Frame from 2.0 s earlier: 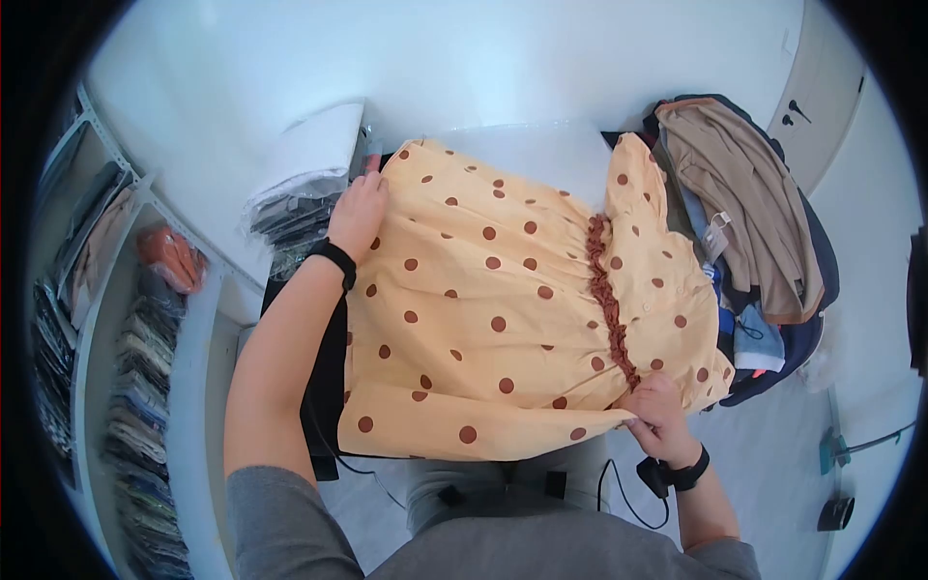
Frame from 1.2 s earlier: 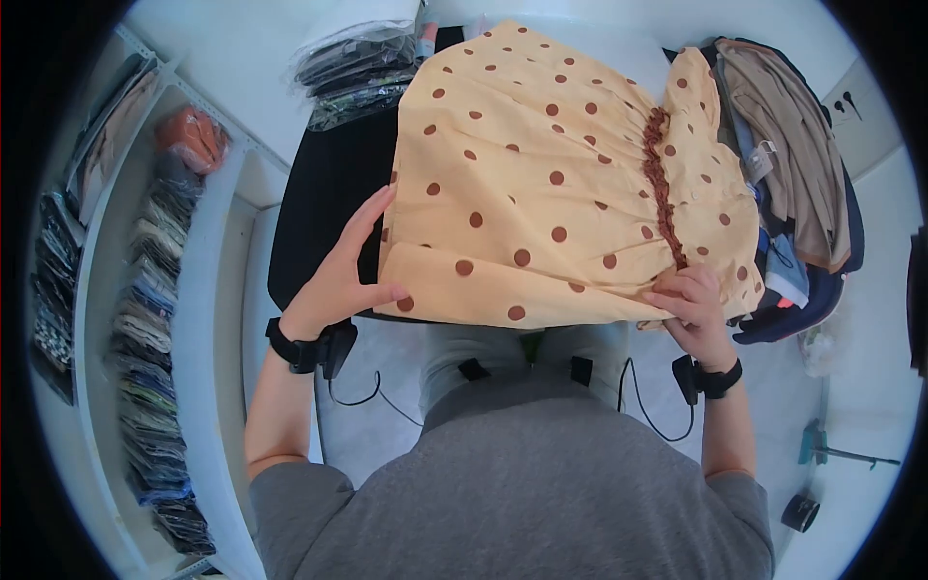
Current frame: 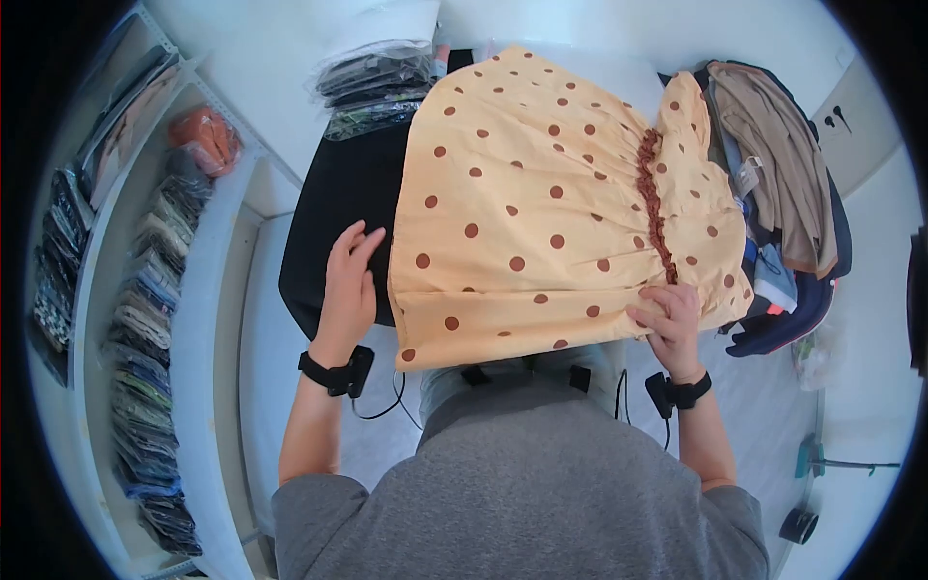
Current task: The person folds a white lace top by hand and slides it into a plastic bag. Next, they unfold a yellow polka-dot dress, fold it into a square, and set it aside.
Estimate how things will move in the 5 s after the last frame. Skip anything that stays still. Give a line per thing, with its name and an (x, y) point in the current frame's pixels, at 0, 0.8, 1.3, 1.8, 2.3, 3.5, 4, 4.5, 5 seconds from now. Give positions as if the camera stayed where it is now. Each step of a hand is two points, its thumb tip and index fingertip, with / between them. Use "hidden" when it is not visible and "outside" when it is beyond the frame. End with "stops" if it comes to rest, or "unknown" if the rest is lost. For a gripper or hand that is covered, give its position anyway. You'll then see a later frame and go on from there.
yellow polka-dot dress: (563, 220) (579, 210) (574, 179) (577, 177) (616, 196) (616, 182) (615, 194) (584, 199) (581, 187)
left hand: (368, 272)/(382, 237) (408, 322)/(424, 301) (403, 186)/(410, 194) (406, 171)/(394, 159) (476, 240)/(493, 212) (391, 251)/(436, 219) (360, 245)/(391, 226) (393, 187)/(397, 168) (410, 169)/(402, 164)
right hand: (652, 323)/(633, 311) (679, 300)/(665, 282) (650, 218)/(658, 234) (645, 213)/(657, 236) (725, 360)/(726, 339) (754, 250)/(747, 254) (755, 269)/(758, 276) (739, 256)/(735, 257) (742, 259)/(737, 256)

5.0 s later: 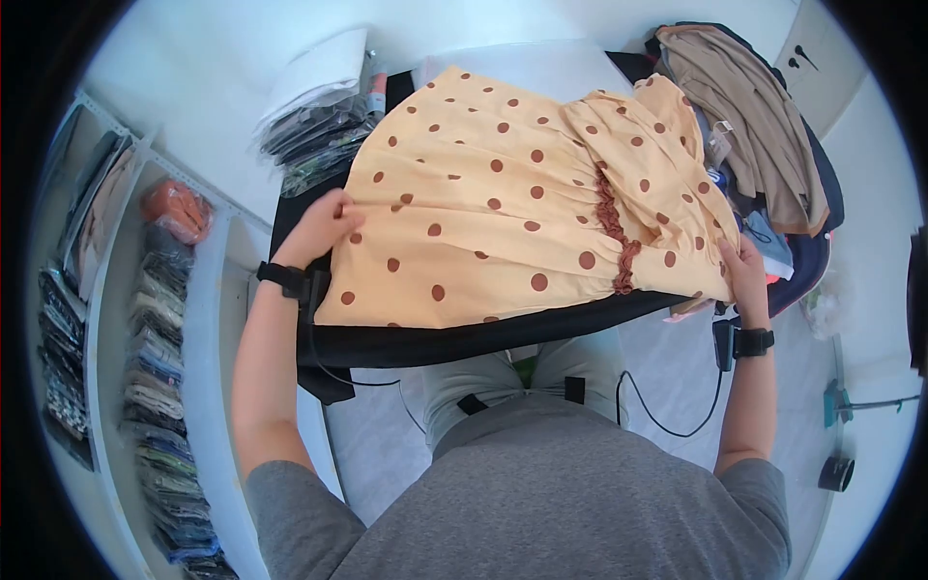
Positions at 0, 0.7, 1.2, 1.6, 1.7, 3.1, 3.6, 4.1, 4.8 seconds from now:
yellow polka-dot dress: (534, 203) (585, 200) (632, 206) (629, 206) (623, 209) (546, 199) (541, 193) (555, 202) (596, 193)
left hand: (362, 220)/(353, 215) (582, 110)/(611, 71) (623, 92)/(616, 84) (625, 83)/(623, 68) (609, 104)/(606, 90) (357, 228)/(360, 204) (353, 177)/(354, 170) (359, 209)/(350, 195) (571, 113)/(585, 88)
right hand: (722, 239)/(716, 236) (717, 226)/(709, 203) (749, 256)/(732, 253) (723, 272)/(731, 270) (723, 271)/(731, 268) (628, 257)/(639, 235) (626, 257)/(637, 234) (627, 252)/(637, 225) (725, 269)/(733, 249)

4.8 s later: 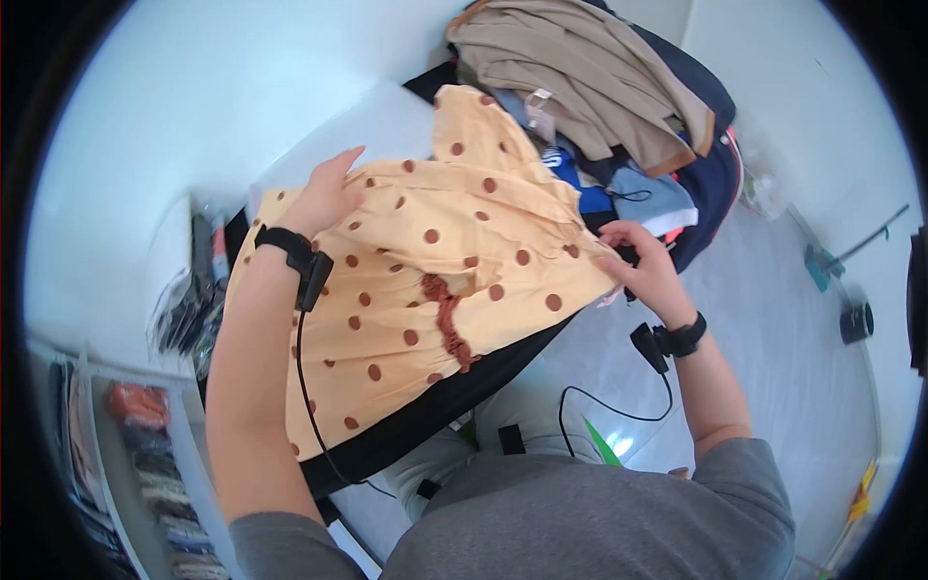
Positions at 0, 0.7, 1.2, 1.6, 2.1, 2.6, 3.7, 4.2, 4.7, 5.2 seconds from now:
yellow polka-dot dress: (413, 268) (421, 306) (393, 314) (371, 317) (352, 307) (345, 307) (372, 321) (357, 334) (350, 344) (331, 346)
left hand: (363, 191)/(366, 154) (297, 376)/(310, 362) (299, 386)/(302, 379) (345, 378)/(337, 330) (354, 382)/(345, 336) (351, 384)/(341, 335) (241, 324)/(240, 335) (236, 364)/(242, 368) (234, 348)/(244, 351) (213, 385)/(222, 386)
right hand: (602, 263)/(604, 235) (603, 267)/(602, 254) (606, 272)/(601, 258) (429, 354)/(410, 307) (401, 322)/(407, 269) (323, 197)/(343, 179) (420, 227)/(410, 210) (407, 215)/(405, 209) (405, 234)/(403, 218) (362, 236)/(339, 225)

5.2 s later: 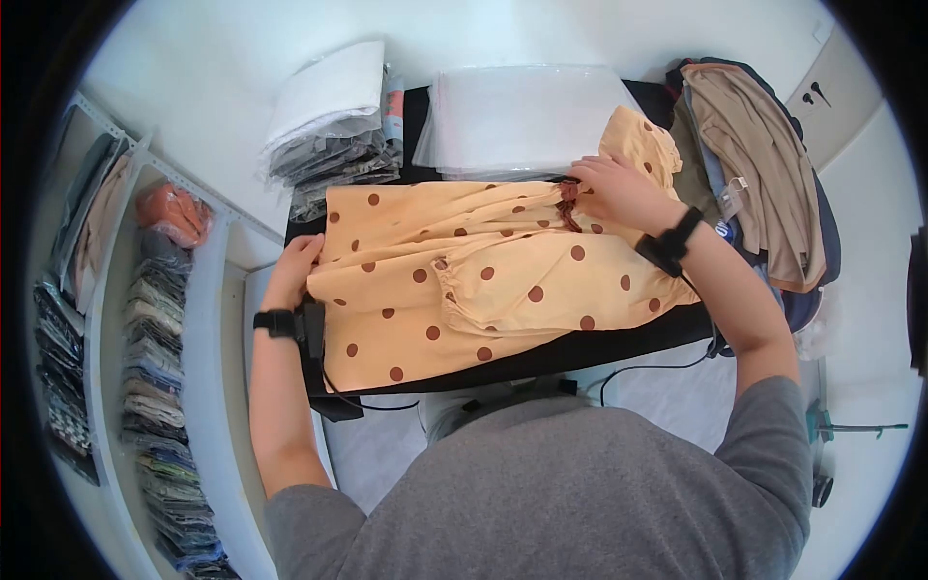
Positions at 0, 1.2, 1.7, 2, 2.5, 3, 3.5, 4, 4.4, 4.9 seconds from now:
yellow polka-dot dress: (500, 268) (510, 290) (501, 286) (496, 281) (494, 270) (500, 280) (515, 275) (511, 276) (502, 285) (487, 313)
left hand: (319, 237)/(323, 241) (348, 384)/(354, 385) (350, 280)/(360, 253) (337, 246)/(344, 235) (316, 192)/(312, 188) (341, 232)/(350, 220) (353, 195)/(362, 177) (352, 202)/(357, 193) (330, 203)/(331, 196) (328, 328)/(335, 316)
right hand: (591, 200)/(579, 178) (692, 276)/(697, 269) (570, 216)/(557, 203) (579, 194)/(572, 179) (585, 187)/(590, 178) (581, 210)/(553, 199) (637, 133)/(655, 118) (657, 132)/(664, 120) (573, 207)/(581, 199) (594, 232)/(585, 227)

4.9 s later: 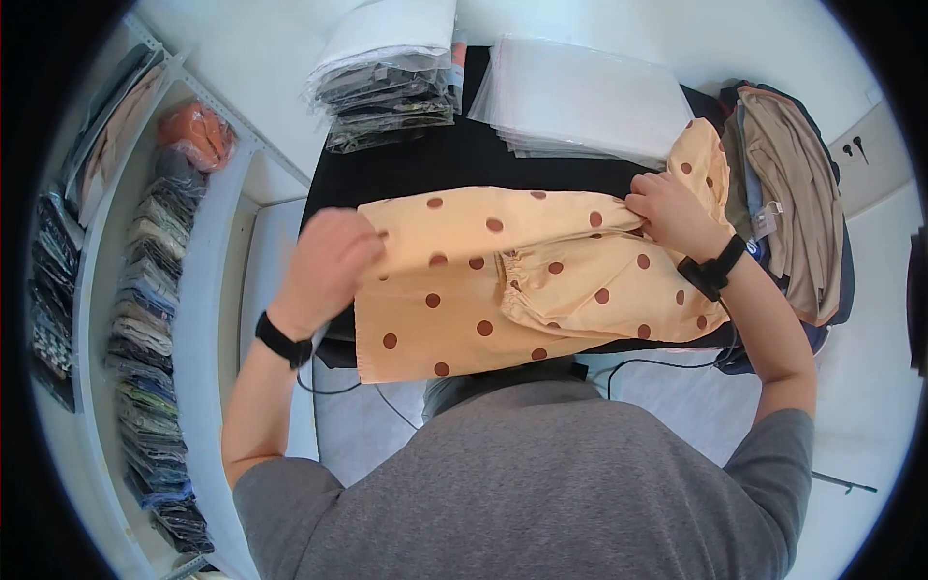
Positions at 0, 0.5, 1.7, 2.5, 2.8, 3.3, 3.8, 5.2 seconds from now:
yellow polka-dot dress: (536, 273) (537, 262) (556, 282) (563, 287) (559, 284) (577, 284) (585, 267) (642, 259)
left hand: (363, 259)/(378, 246) (365, 200)/(375, 181) (379, 300)/(407, 280) (381, 320)/(401, 305) (382, 328)/(404, 318) (372, 316)/(396, 309) (430, 237)/(487, 236) (629, 172)/(637, 160)
right hand: (645, 218)/(637, 212) (644, 205)/(637, 192) (536, 326)/(537, 278) (710, 352)/(720, 303) (631, 329)/(659, 271) (550, 359)/(533, 315) (702, 141)/(703, 159) (733, 237)/(726, 207)

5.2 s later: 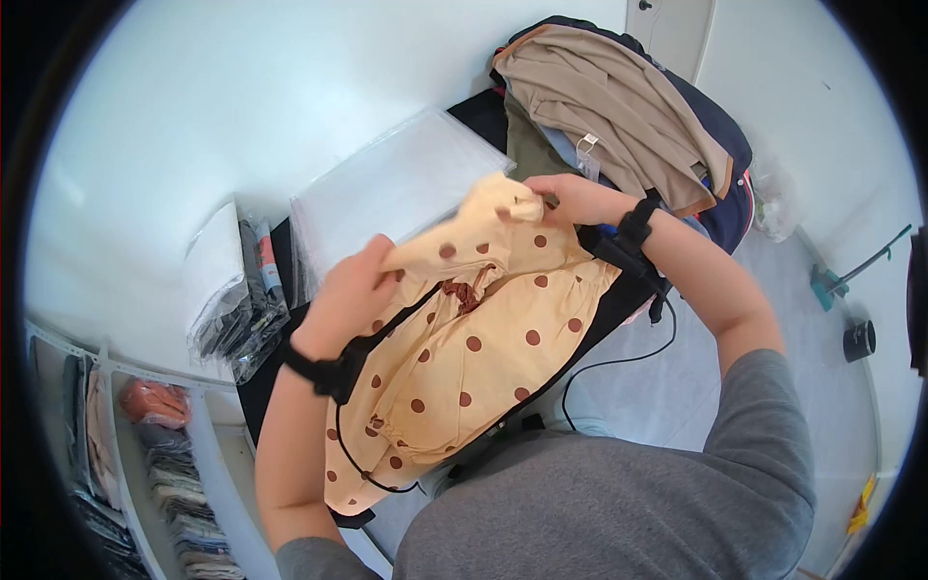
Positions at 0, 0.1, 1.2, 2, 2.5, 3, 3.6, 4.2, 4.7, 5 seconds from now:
yellow polka-dot dress: (461, 331) (462, 332) (449, 366) (437, 383) (436, 379) (426, 388) (411, 395) (427, 389) (404, 401) (386, 399)
left hand: (388, 282)/(389, 263) (390, 318)/(391, 294) (479, 447)/(485, 420) (397, 389)/(366, 346) (424, 411)/(407, 368) (427, 413)/(406, 371) (278, 430)/(269, 416) (269, 419)/(282, 437) (311, 459)/(311, 442) (272, 443)/(275, 428)
right hand: (547, 224)/(520, 204) (549, 214)/(535, 203) (565, 229)/(553, 228) (468, 323)/(446, 288) (468, 336)/(461, 288) (458, 344)/(441, 305) (437, 395)/(413, 357) unknown

